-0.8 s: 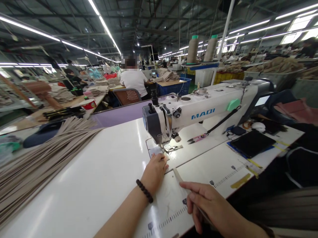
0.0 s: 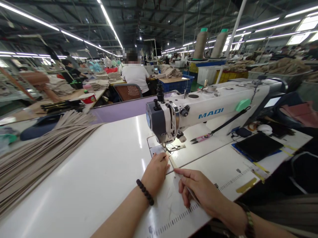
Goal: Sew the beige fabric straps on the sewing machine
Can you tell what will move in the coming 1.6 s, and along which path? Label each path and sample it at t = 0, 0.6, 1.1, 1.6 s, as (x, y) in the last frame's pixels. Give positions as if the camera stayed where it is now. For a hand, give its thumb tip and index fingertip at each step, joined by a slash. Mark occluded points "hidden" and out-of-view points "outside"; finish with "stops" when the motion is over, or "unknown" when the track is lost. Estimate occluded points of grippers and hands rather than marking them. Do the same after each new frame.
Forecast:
long beige fabric strap: (188, 188) (186, 184) (185, 183) (190, 178)
left hand: (167, 164)/(171, 161) (165, 163)/(170, 160) (166, 163)/(170, 159) (156, 150)/(160, 150)
right hand: (180, 179)/(172, 171) (179, 174)/(170, 165) (175, 170)/(167, 165) (193, 148)/(184, 143)

